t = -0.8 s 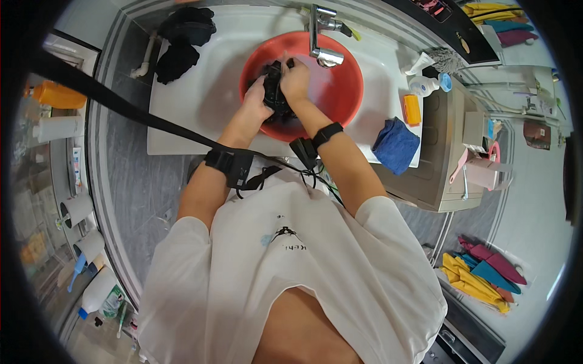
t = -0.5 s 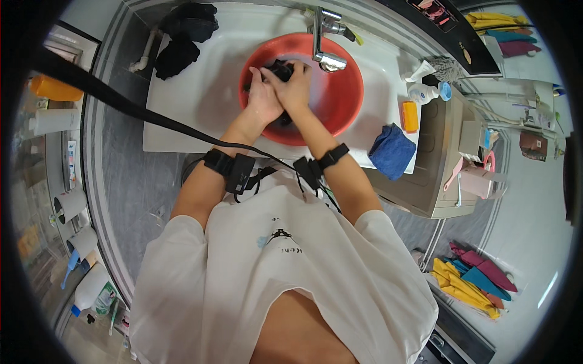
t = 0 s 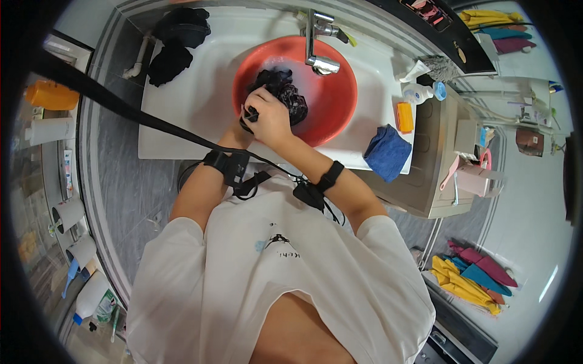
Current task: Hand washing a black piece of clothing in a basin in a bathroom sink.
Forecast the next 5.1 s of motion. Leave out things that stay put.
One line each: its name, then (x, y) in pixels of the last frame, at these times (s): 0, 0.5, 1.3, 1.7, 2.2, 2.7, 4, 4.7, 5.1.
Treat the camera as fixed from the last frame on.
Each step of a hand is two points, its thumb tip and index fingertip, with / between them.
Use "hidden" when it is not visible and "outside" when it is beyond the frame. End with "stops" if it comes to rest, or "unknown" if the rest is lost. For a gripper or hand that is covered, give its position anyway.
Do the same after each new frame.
wet black garment: (276, 98) (268, 97) (274, 96) (281, 102) (288, 91) (278, 88) (278, 108) (284, 84) (300, 67)
left hand: (262, 96)/(273, 87) (271, 97)/(279, 92) (272, 83)/(272, 80) (281, 114)/(282, 98) (262, 82)/(255, 63) (257, 71)/(258, 55) (258, 116)/(257, 113) (265, 46)/(264, 38) (279, 21)/(279, 6)
right hand: (247, 112)/(253, 108) (252, 98)/(258, 96) (297, 90)/(301, 85) (280, 97)/(289, 86) (313, 67)/(319, 58) (299, 99)/(305, 79) (285, 99)/(289, 94) (308, 83)/(309, 76) (343, 62)/(342, 53)

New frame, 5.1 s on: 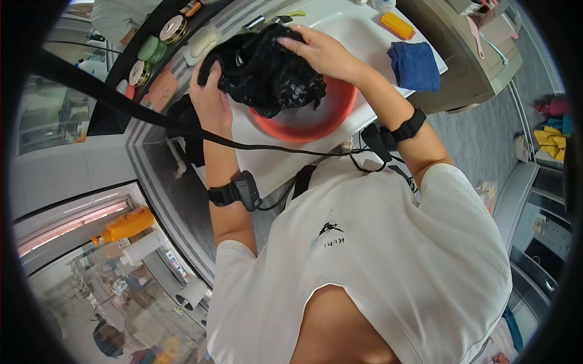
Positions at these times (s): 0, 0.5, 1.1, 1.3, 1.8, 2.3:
wet black garment: (265, 73) (297, 108) (301, 108) (296, 106) (298, 103) (286, 110)
left hand: (219, 63)/(211, 54) (285, 118)/(276, 99) (300, 118)/(286, 99) (291, 110)/(276, 96) (261, 101)/(278, 95) (276, 94)/(278, 86)
right hand: (281, 41)/(280, 34) (309, 104)/(308, 81) (315, 105)/(315, 92) (304, 99)/(310, 87) (272, 121)/(269, 109) (282, 100)/(276, 84)

